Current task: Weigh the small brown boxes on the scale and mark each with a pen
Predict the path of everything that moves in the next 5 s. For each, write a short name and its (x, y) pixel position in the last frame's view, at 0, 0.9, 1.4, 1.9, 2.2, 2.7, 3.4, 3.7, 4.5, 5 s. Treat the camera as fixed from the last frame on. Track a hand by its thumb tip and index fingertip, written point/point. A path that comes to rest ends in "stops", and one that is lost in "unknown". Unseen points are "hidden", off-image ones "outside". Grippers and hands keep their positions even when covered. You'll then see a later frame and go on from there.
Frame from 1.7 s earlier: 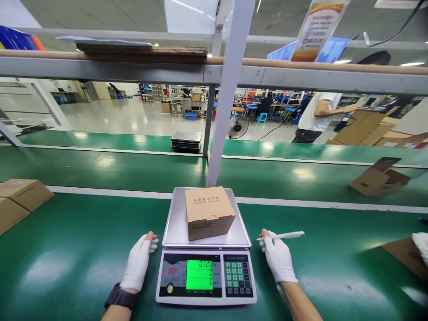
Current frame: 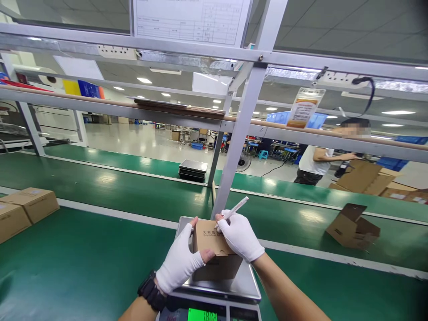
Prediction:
small brown cardboard box: (215, 250) (192, 237) hidden hidden hidden hidden (9, 259) (9, 259) (9, 259) hidden
small brown cardboard box: (405, 305) (405, 305) (302, 258) (286, 282) (283, 273) (223, 246) (223, 246) (223, 246) (215, 246) (214, 244)
white pen: (232, 212) (233, 249) (303, 248) (294, 293) (304, 269) (270, 248) (282, 293) (282, 248) (230, 208) (230, 208)
left hand: (211, 250)/(196, 219) (201, 256)/(188, 231) unknown
right hand: (218, 215)/(218, 225) (213, 233)/(205, 230) (290, 250)/(301, 238) (284, 291)/(292, 266) (292, 271)/(300, 255) (255, 245)/(255, 229) (260, 287)/(258, 299) (261, 245)/(261, 258) (215, 212)/(217, 223) (216, 212)/(217, 223)

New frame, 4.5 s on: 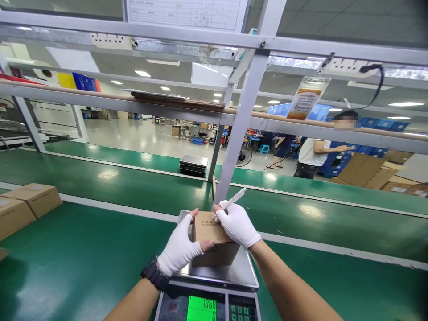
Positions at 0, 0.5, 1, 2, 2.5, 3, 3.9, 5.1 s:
small brown cardboard box: (214, 238) (213, 236) (214, 237) (145, 226) (111, 220) stops
small brown cardboard box: outside outside outside outside (311, 273) (285, 268) (211, 246) (211, 246)
white pen: (230, 202) (230, 202) (232, 202) (267, 264) (310, 256) (295, 265) (268, 256) (281, 282)
right hand: (215, 206)/(217, 216) (216, 206)/(216, 217) (218, 206)/(219, 216) (266, 249)/(257, 249) (300, 251)/(313, 242) (292, 271)/(293, 251) (264, 252)/(261, 248) (260, 269)/(259, 277)

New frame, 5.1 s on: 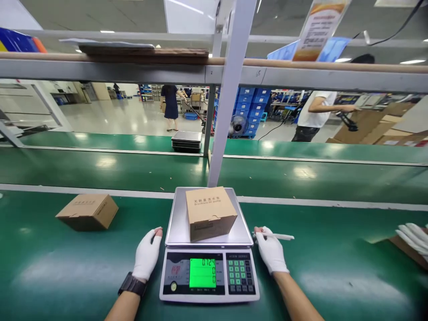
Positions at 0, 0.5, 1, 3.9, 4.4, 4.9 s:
small brown cardboard box: (210, 213) (213, 212) (213, 211) hidden hidden (55, 235)
small brown cardboard box: (411, 248) (411, 248) hidden (303, 227) (289, 233) (274, 209)
white pen: (276, 235) (242, 181) (223, 175) (289, 222) (286, 228) (290, 197)
left hand: (160, 230)/(161, 230) (203, 217)/(186, 189) (203, 217)/(188, 191) unknown
right hand: (257, 228)/(256, 234) (217, 186)/(222, 196) (208, 182)/(210, 191) (280, 223)/(290, 205) (276, 235)/(286, 212) (274, 203)/(282, 182)

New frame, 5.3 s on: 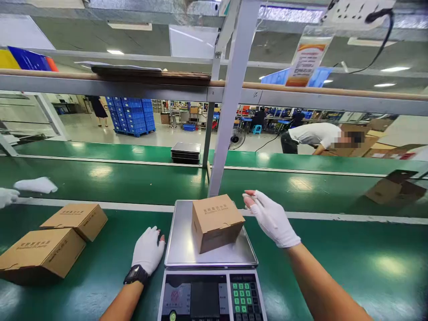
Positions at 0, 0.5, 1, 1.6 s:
white pen: (256, 202) (271, 255) (272, 242) (232, 192)
left hand: (160, 237)/(159, 232) (160, 237)/(158, 231) (164, 233)/(161, 226) (206, 236)/(187, 202)
right hand: (246, 200)/(244, 195) (255, 245)/(251, 247) (257, 239)/(256, 251) (213, 199)/(217, 209)

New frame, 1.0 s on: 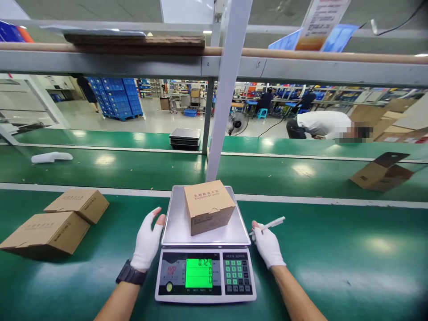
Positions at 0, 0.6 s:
white pen: (269, 225) (228, 176)
left hand: (162, 216)/(160, 210) (199, 219)/(183, 187)
right hand: (254, 222)/(252, 233) (208, 183)/(212, 194)

